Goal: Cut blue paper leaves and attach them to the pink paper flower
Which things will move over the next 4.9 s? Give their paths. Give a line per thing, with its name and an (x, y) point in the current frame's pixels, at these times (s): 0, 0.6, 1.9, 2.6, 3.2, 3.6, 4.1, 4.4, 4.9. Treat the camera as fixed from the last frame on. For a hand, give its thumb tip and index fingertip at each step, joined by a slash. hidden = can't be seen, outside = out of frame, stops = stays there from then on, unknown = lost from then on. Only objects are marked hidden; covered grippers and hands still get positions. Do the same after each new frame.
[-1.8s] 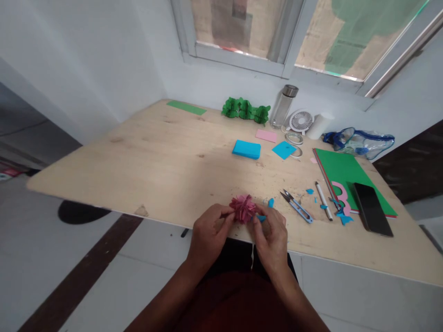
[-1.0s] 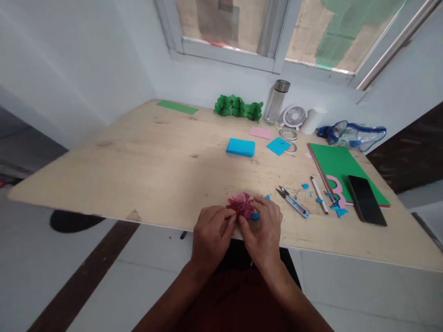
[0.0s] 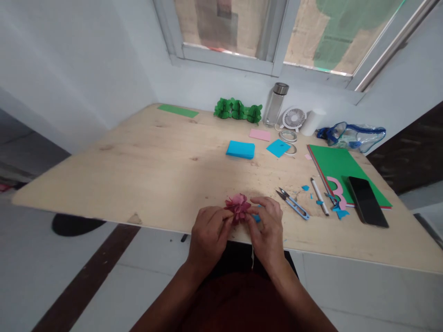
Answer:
pink paper flower: (238, 207) (238, 208) (237, 210) (237, 210) (236, 209) (241, 209) (239, 210) (227, 204) (231, 203)
left hand: (231, 218)/(234, 223) (222, 217)/(225, 212) (219, 211)/(225, 213) (222, 211)/(229, 204) (223, 212)/(227, 205) (226, 216)/(229, 212) (222, 215)/(227, 213) (213, 216)/(216, 213) (217, 216)/(220, 214)
right hand: (250, 214)/(245, 215) (250, 214)/(247, 210) (251, 215)/(248, 212) (251, 210)/(246, 205) (251, 209)/(244, 204) (256, 211)/(249, 205) (253, 209)/(246, 206) (251, 212)/(245, 206) (253, 216)/(247, 210)

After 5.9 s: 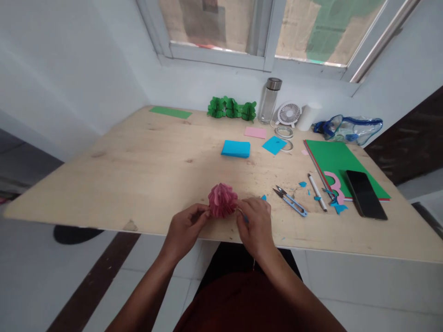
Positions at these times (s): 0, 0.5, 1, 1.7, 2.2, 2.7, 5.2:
pink paper flower: (222, 201) (223, 201) (222, 201) (221, 201) (221, 201) (221, 200) (210, 146)
left hand: (211, 212)/(213, 215) (211, 214)/(213, 215) (210, 213)/(212, 215) (211, 213)/(214, 213) (210, 212)/(214, 213) (209, 212)/(212, 213) (200, 152)/(200, 155)
right hand: (240, 212)/(232, 209) (238, 206)/(234, 200) (239, 204)/(235, 202) (236, 206)/(233, 208) (235, 207)/(232, 207) (238, 202)/(230, 198) unknown

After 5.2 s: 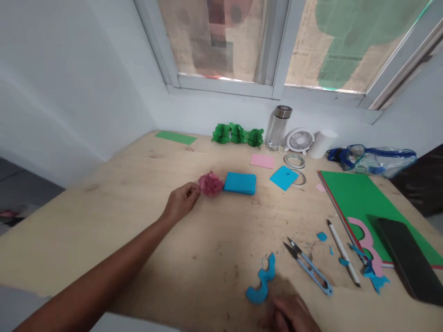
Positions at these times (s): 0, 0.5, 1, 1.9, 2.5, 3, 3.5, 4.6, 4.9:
wavy blue paper cutout: (263, 281) (263, 281) (268, 287) (272, 222) stops
small blue paper sheet: (284, 178) (284, 178) (284, 178) (284, 178) (284, 178) (288, 178) (291, 178) (260, 319) (262, 317)
left hand: (199, 191)/(199, 193) (191, 202)/(194, 199) (260, 303)/(258, 293) (257, 205)/(256, 201) (245, 198)/(245, 192) (284, 192)/(282, 182) (284, 193)/(282, 183) (238, 331)/(246, 323) outside

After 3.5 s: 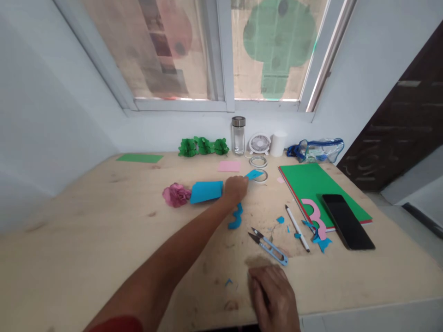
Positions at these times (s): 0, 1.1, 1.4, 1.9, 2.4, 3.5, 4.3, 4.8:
small blue paper sheet: (253, 174) (223, 297) (225, 295) (228, 291) stops
left hand: (248, 189)/(246, 181) (201, 316)/(208, 306) outside/(216, 325) outside/(228, 306) outside/(227, 306) outside/(226, 301) stops
right hand: (258, 283)/(249, 277) (241, 317)/(236, 320) (240, 302)/(236, 300) (241, 297)/(236, 284) (242, 293)/(237, 279) (242, 288)/(235, 279) (243, 294)/(237, 283) (245, 291)/(237, 285)

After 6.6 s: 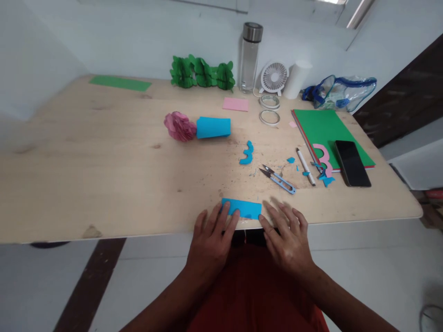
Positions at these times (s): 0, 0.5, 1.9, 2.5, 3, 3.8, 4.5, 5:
small blue paper sheet: (242, 208) (241, 210) (240, 206) (237, 220) (226, 206) (227, 203) (239, 211) (240, 218)
tiny blue paper leaf: (291, 160) (291, 160) (291, 160) (291, 160) (291, 161) (262, 194) (254, 197) (250, 201)
left hand: (230, 232)/(239, 213) (211, 233)/(219, 209) (228, 214)/(232, 214) (233, 217)/(239, 220) (227, 202)/(228, 203) (227, 199)/(226, 193) (240, 208)/(245, 195) (249, 212)/(251, 206)
right hand: (270, 232)/(260, 220) (272, 233)/(259, 220) (253, 215)/(245, 208) (255, 208)/(251, 210) (297, 164)/(294, 164) (265, 193)/(262, 196) (259, 198)/(256, 201) (255, 203)/(254, 207)

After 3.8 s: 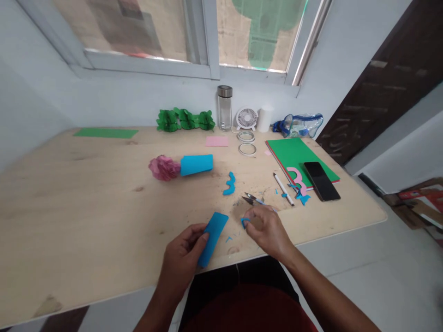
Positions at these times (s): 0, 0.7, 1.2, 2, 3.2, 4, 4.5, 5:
small blue paper sheet: (212, 238) (225, 244) (226, 251) (229, 258) (235, 256) stops
tiny blue paper leaf: (245, 221) (236, 226) (234, 231) (234, 234) (236, 232) stops
left hand: (211, 233)/(211, 227) (224, 240)/(229, 226) (232, 242)/(235, 236) (235, 242)/(234, 247) (238, 240)/(235, 246) stops
right hand: (247, 220)/(245, 224) (241, 226)/(239, 229) (238, 232)/(238, 236) (236, 234)/(236, 234) (239, 229)/(242, 241) stops

